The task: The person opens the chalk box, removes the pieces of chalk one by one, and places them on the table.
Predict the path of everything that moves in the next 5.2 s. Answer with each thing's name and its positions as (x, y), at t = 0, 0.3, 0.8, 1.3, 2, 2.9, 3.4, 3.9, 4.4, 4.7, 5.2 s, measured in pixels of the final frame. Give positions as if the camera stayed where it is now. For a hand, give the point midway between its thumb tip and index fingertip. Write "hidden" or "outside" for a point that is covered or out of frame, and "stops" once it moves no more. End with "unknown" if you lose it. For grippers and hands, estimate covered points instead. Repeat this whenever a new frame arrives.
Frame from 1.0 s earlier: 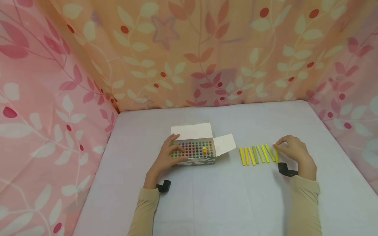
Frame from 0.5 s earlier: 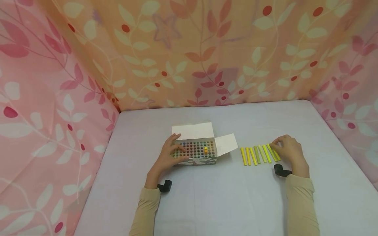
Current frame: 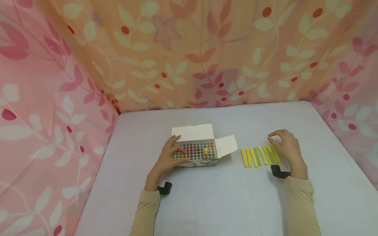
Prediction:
yellow chalk stick: (206, 151) (206, 151) (206, 151) (206, 151) (205, 151) (205, 149) (207, 146) (221, 138) (245, 130) (262, 129) (280, 141)
right hand: (269, 138) (256, 134) (224, 137) (205, 149) (204, 151) (205, 148) (208, 145) (224, 136) (250, 128) (267, 125) (283, 134)

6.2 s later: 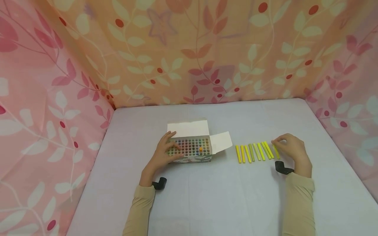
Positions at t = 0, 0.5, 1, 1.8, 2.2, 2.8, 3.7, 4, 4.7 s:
orange chalk stick: (201, 149) (201, 149) (201, 149) (201, 149) (201, 149) (201, 149) (201, 149) (201, 148) (207, 142)
right hand: (274, 142) (272, 143) (272, 142) (254, 129) (233, 132) (203, 147) (200, 151) (201, 148) (209, 140)

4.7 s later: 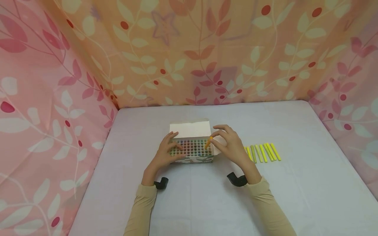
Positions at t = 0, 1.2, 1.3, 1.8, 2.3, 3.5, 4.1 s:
orange chalk stick: (209, 142) (261, 131) (265, 134) (284, 146) (286, 154) (279, 152) (279, 152)
right hand: (211, 140) (266, 126) (270, 128) (287, 137) (288, 145) (277, 144) (277, 144)

